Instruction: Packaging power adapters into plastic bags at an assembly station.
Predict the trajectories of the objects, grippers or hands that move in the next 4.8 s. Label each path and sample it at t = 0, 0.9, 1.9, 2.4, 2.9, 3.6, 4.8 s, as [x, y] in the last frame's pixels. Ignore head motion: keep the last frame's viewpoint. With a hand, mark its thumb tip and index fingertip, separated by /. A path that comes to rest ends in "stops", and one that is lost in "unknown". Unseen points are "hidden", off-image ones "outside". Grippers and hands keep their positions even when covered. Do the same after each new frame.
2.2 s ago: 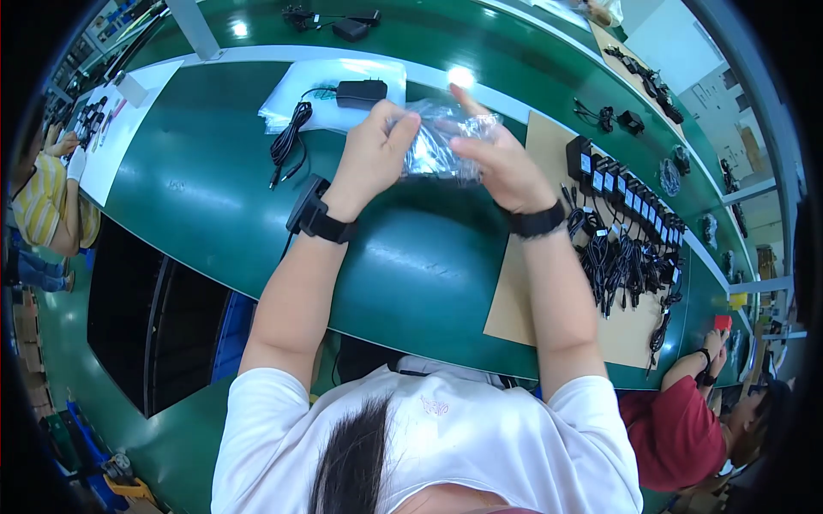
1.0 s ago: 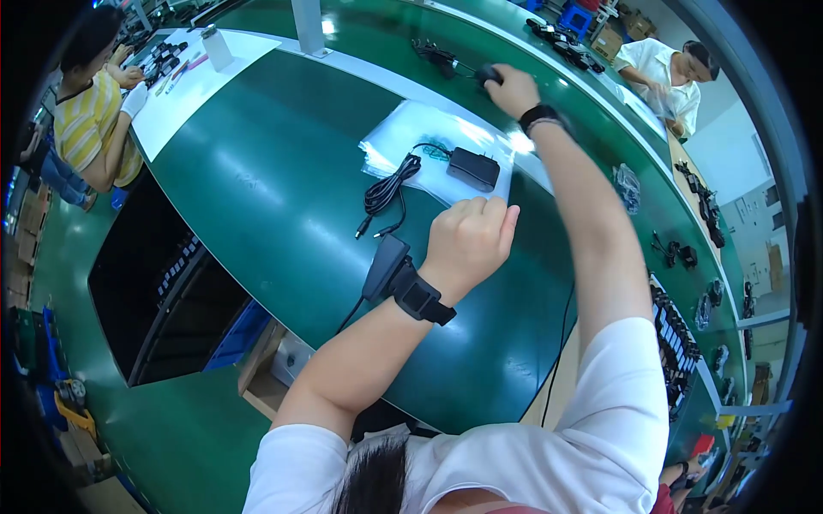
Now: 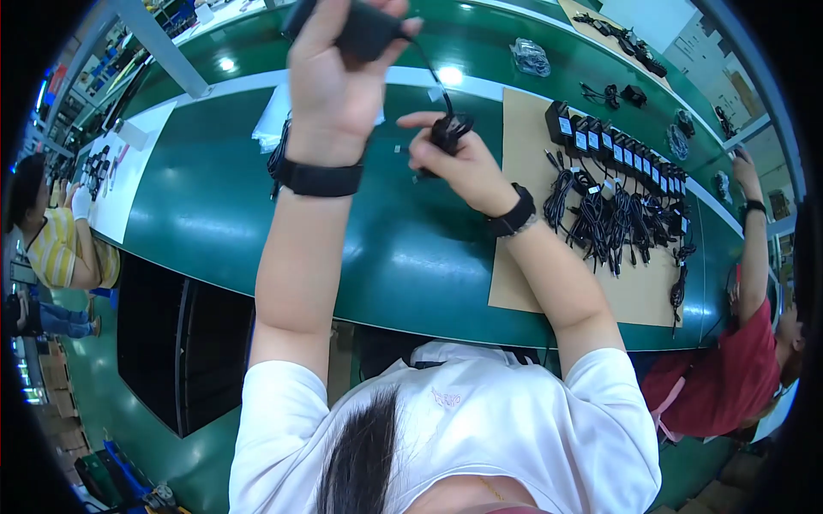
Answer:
black power adapter with cable: [358, 28] [403, 131] [370, 130] [392, 132] [458, 103] [458, 110] [457, 111]
black power adapter with cable: [339, 103] [339, 103] [339, 103] [339, 103] [339, 103] [300, 98] hidden
left hand: outside [419, 117]/[414, 113] [412, 133]/[385, 108] [421, 136]/[403, 122] [394, 105]/[382, 79] [301, 109]/[292, 95] [348, 95]/[327, 111]
right hand: [422, 148]/[410, 112] [432, 146]/[433, 106] [434, 134]/[406, 148] [439, 136]/[416, 133] [463, 111]/[468, 106] [464, 113]/[472, 112] [469, 116]/[476, 112]

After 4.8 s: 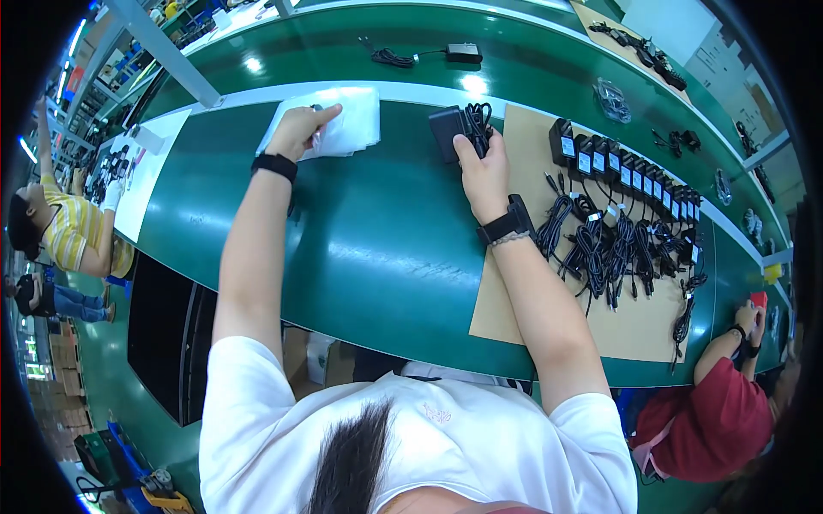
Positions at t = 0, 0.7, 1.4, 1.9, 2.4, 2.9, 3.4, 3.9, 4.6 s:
black power adapter with cable: [454, 132] [396, 144] [324, 107] [257, 120] [294, 137] [326, 129] [334, 133] [306, 131] [364, 121]
clear plastic bag: [337, 122] [370, 164] [327, 88] [304, 102] [304, 137] [338, 133] [353, 137] [318, 127] [387, 99]
left hand: [352, 112]/[331, 128] [419, 140]/[404, 157] [438, 148]/[424, 152] [451, 165]/[439, 165] [359, 116]/[369, 113] [390, 133]/[402, 128] [386, 140]/[392, 132] [363, 131]/[364, 124] [398, 137]/[372, 110]
right hand: [467, 137]/[476, 132] [448, 160]/[467, 124] [443, 127]/[442, 109] [407, 132]/[428, 90] [394, 143]/[398, 118] [405, 139]/[413, 118] [412, 148]/[404, 128] [454, 122]/[459, 124] [428, 123]/[420, 120]

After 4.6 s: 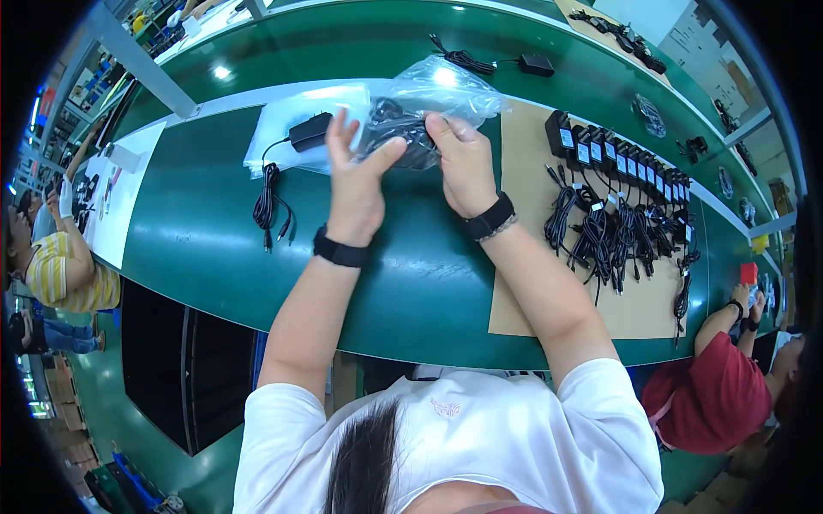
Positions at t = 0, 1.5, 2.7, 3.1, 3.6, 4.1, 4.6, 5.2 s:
black power adapter with cable: [396, 136] [379, 139] [433, 61] [470, 43] [535, 58] stops
black power adapter with cable: [535, 64] [535, 64] [535, 64] [535, 64] [520, 52] [294, 154] [301, 156] [386, 182]
clear plastic bag: [424, 109] [385, 138] [430, 60] [469, 41] [535, 58] stops
left hand: [398, 141]/[362, 112] [341, 125]/[346, 122] [327, 123]/[300, 107] [325, 131]/[308, 121] [357, 130]/[345, 120] [304, 129]/[338, 107] [328, 130]/[315, 112] [444, 184]/[427, 161]
right hand: [427, 123]/[416, 120] [449, 116]/[434, 106] [419, 55]/[416, 48] [428, 43]/[440, 23] [549, 57]/[555, 68] [445, 148]/[450, 131] [470, 144]/[433, 154] [440, 147]/[415, 121]

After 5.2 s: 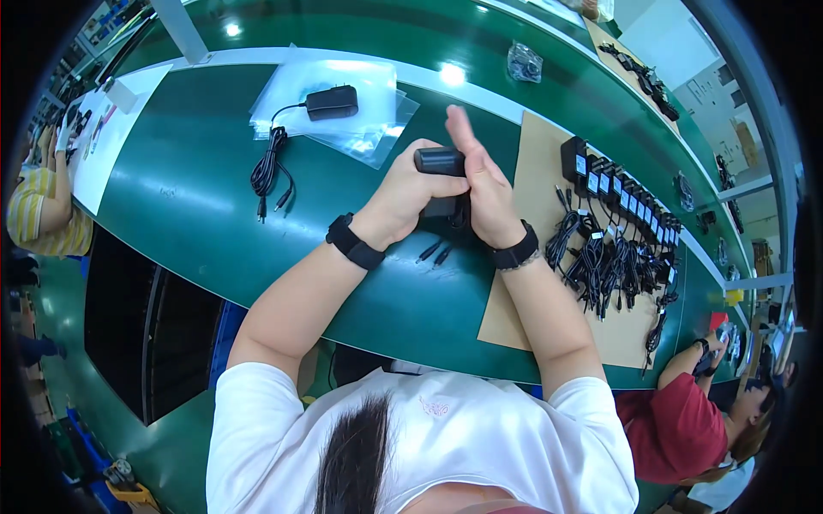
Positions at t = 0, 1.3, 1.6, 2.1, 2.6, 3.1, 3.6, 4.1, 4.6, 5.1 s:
black power adapter with cable: [441, 173] [412, 164] [410, 156] [422, 164] [553, 161] [539, 154] [538, 150] [534, 151] [530, 150] [555, 160]
black power adapter with cable: [332, 103] [332, 103] [332, 103] [332, 103] [332, 103] [332, 103] [322, 102] [319, 99] [333, 112] [347, 126]
clear plastic bag: hidden hidden hidden hidden hidden hidden hidden hidden [362, 95] [376, 112]
left hand: [470, 185]/[454, 158] [449, 160]/[433, 128] [455, 158]/[426, 127] [447, 159]/[422, 129] [399, 119]/[375, 102] [392, 114]/[370, 110] [349, 89]/[353, 71] [363, 96]/[384, 79] [351, 91]/[344, 88] [392, 117]/[376, 109]
right hand: [478, 148]/[452, 116] [449, 170]/[438, 166] [461, 165]/[440, 160] [440, 179]/[439, 150] [507, 126]/[497, 127] [489, 131]/[488, 130] [487, 128]/[488, 127] [485, 129]/[486, 129] [482, 130]/[486, 127] [503, 128]/[491, 125]

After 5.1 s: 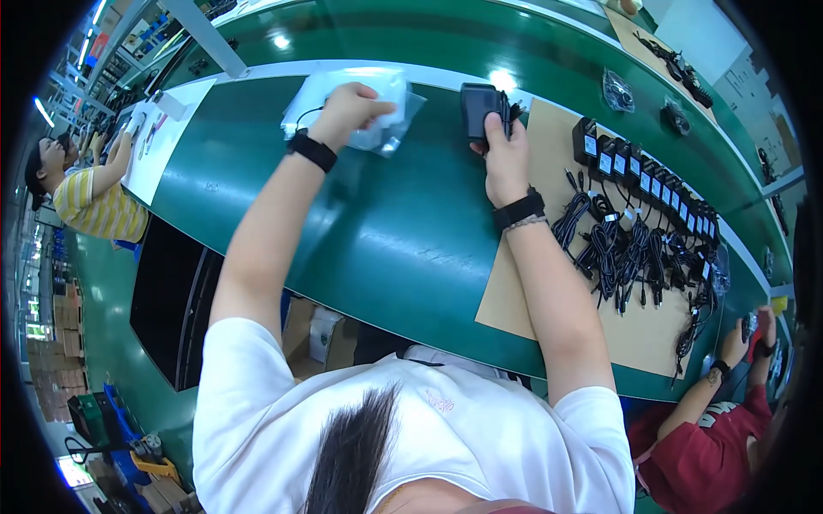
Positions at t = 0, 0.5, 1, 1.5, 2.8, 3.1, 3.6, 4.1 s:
black power adapter with cable: [484, 112] [487, 100] [437, 157] [455, 167] [397, 106] [386, 127] [387, 126] [380, 129]
clear plastic bag: [381, 109] [430, 135] [425, 131] [418, 127] [384, 99] [402, 136] stops
left hand: [394, 112]/[382, 107] [435, 140]/[418, 143] [419, 124]/[422, 131] [438, 149]/[435, 147] [399, 115]/[365, 98] [377, 106]/[388, 107] [389, 130]/[389, 123] [399, 130]/[403, 118]
right hand: [494, 110]/[487, 111] [488, 104]/[485, 98] [438, 170]/[435, 140] [442, 152]/[447, 157] [396, 122]/[404, 94] [390, 139]/[405, 107] [401, 131]/[422, 109] [413, 141]/[413, 109]

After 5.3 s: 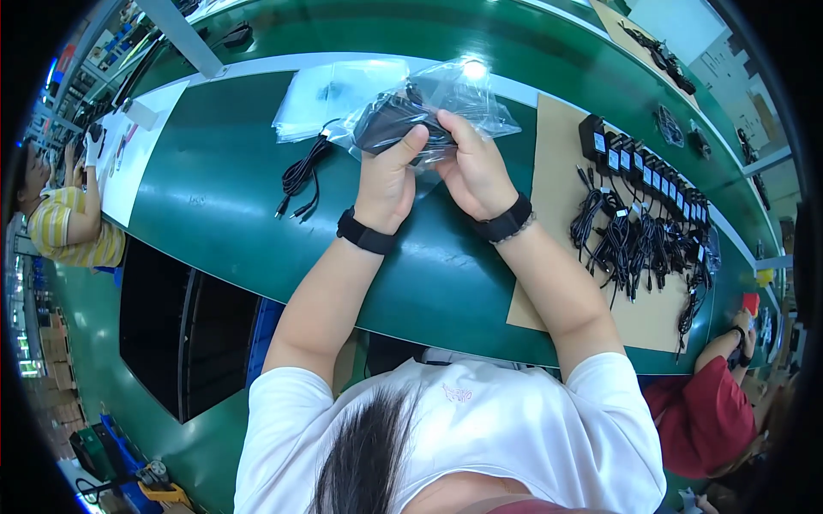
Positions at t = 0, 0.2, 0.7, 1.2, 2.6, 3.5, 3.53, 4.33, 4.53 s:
black power adapter with cable: [396, 122] [415, 118] [430, 134] [432, 141] hidden [544, 62] stops
clear plastic bag: [435, 111] [450, 100] [437, 110] [442, 123] hidden [544, 62] stops
left hand: [423, 130]/[414, 105] [438, 129]/[405, 96] [414, 122]/[416, 131] [405, 115]/[419, 114] [374, 114]/[354, 93] outside outside unknown
right hand: [447, 109]/[423, 104] [465, 103]/[452, 99] [451, 108]/[431, 119] [451, 116]/[437, 112] [487, 38]/[488, 29] [729, 466]/[722, 465] [731, 465]/[725, 464] [736, 440]/[731, 440] [736, 438]/[732, 437]

